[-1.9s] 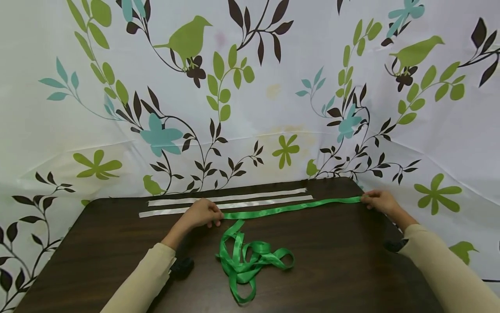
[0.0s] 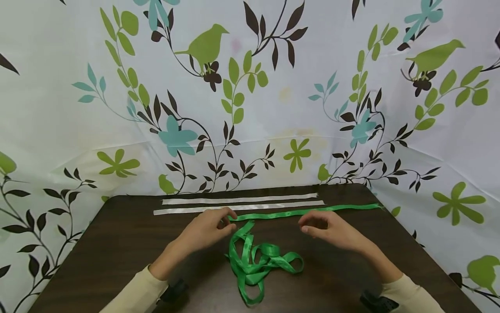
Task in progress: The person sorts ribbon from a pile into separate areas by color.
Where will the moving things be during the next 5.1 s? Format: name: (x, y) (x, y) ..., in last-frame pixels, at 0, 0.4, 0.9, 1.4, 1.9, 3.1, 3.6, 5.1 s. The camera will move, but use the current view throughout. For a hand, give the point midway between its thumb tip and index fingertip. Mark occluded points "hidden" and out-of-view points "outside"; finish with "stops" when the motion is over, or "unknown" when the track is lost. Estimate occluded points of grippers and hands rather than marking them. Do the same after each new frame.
green satin ribbon: (270, 254) (270, 254) (270, 254) (270, 249) (269, 253) (272, 251) (274, 246) (273, 233)
left hand: (234, 226) (237, 232) (239, 235) (242, 240) (261, 247) (256, 263) (246, 260) (215, 237)
right hand: (303, 229) (286, 240) (277, 252) (278, 253) (276, 257) (288, 247) (297, 242) (318, 234)

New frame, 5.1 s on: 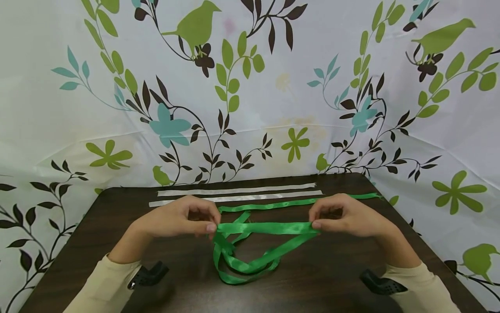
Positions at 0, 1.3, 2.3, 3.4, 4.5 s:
green satin ribbon: (270, 228) (275, 206) (278, 193) (277, 201) (262, 187)
left hand: (209, 232) (195, 212) (183, 196) (150, 192) (119, 175)
right hand: (316, 228) (342, 213) (353, 195) (376, 207) (376, 200)

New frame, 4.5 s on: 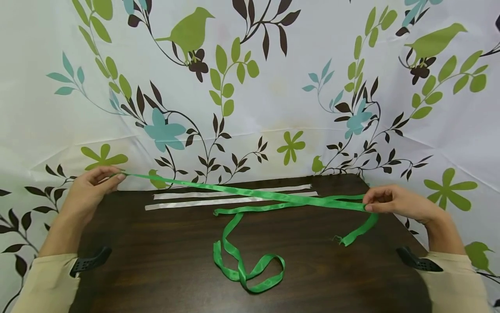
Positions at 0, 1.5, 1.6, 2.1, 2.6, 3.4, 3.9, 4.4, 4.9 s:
green satin ribbon: (254, 193) (259, 208) (259, 210) (259, 213) (259, 218) stops
left hand: (113, 177) (128, 213) (130, 215) (133, 222) (129, 234) (132, 227) (145, 215) (190, 229) (236, 271)
right hand: (370, 209) (374, 203) (373, 204) (370, 205) (370, 208) (371, 200) (358, 194) (328, 209) (297, 259)

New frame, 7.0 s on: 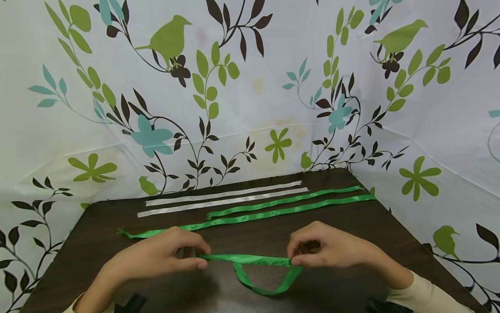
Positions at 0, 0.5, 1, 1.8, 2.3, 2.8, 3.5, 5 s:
green satin ribbon: (252, 259) (248, 255) (248, 243) (247, 229) (248, 222) (249, 221) (252, 222) (253, 225)
left hand: (202, 267) (193, 263) (176, 246) (159, 233) (155, 230) (154, 236) (154, 240) (158, 218)
right hand: (294, 267) (298, 261) (313, 247) (336, 235) (346, 222) (351, 214) (354, 211) (359, 193)

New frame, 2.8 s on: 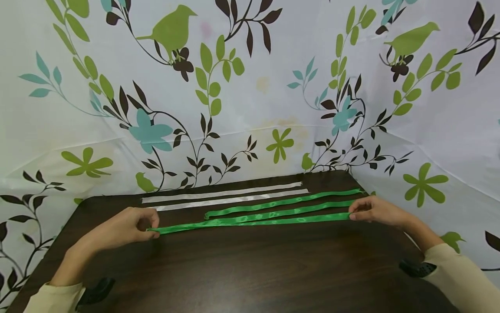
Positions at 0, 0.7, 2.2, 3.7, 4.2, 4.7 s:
green satin ribbon: (284, 202) (284, 202) (284, 202) (286, 203) (287, 204) (287, 212)
left hand: (150, 236) (150, 240) (156, 217) (213, 228) (210, 232) (206, 239)
right hand: (352, 218) (355, 215) (361, 197) (322, 206) (325, 211) (330, 219)

